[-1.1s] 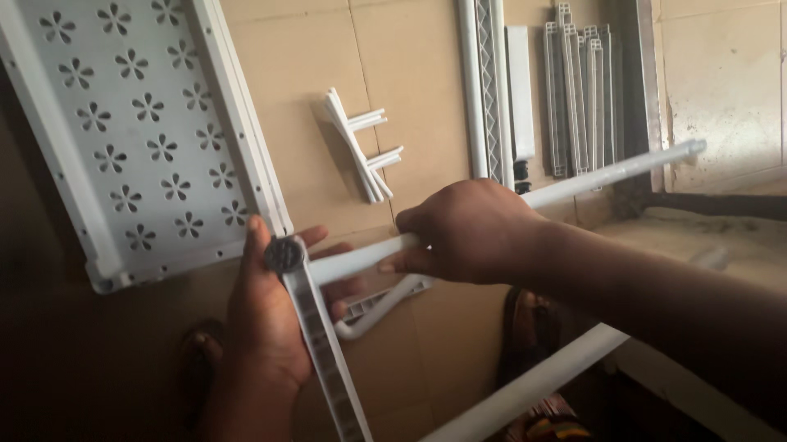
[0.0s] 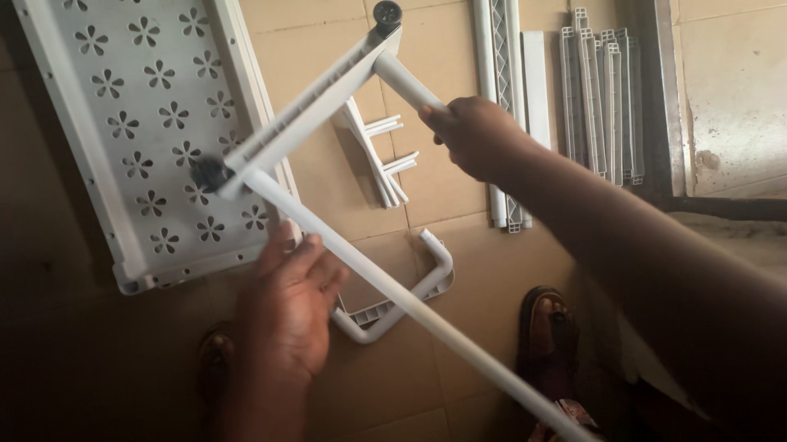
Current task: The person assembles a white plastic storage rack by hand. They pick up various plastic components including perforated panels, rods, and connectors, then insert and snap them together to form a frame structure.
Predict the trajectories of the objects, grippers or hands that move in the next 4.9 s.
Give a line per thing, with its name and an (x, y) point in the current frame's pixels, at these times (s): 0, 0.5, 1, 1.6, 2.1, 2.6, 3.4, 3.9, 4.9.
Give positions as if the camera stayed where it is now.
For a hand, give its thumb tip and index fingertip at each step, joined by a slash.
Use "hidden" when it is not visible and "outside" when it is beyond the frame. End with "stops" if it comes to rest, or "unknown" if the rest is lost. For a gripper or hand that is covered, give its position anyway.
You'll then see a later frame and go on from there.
white two-rod rack frame with wheeled crossbar: (418, 96) (432, 104) (452, 106) (442, 103) (429, 95) (399, 97) (336, 107) (289, 103) (304, 124)
left hand: (314, 238)/(295, 215) (341, 208)/(357, 206) (352, 228)/(361, 208) (360, 236)/(343, 210) (338, 231)/(333, 204) (322, 222)/(313, 196) (335, 239)/(329, 233) (348, 259)/(361, 272) (347, 270)/(349, 261)
right hand: (424, 108)/(444, 143) (432, 114)/(425, 125) (450, 113)/(444, 117) (436, 116)/(431, 116) (423, 139)/(433, 117) (416, 196)/(417, 206) (343, 200)/(336, 192) (299, 185)/(288, 186) (465, 223)/(436, 203)

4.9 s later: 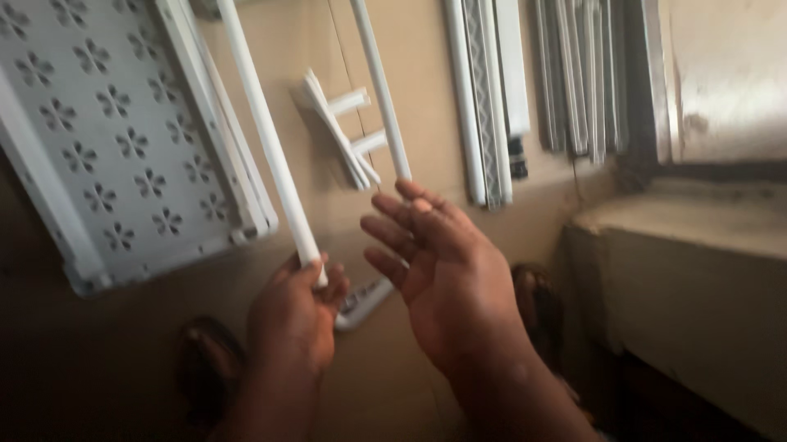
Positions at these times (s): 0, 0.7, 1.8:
white two-rod rack frame with wheeled crossbar: (259, 108) (263, 104) (281, 74)
left hand: (318, 260)/(321, 251) (328, 249)/(332, 252) (402, 171)/(389, 168)
right hand: (424, 202)/(398, 184) (449, 247)/(434, 210) (593, 225)/(550, 187)

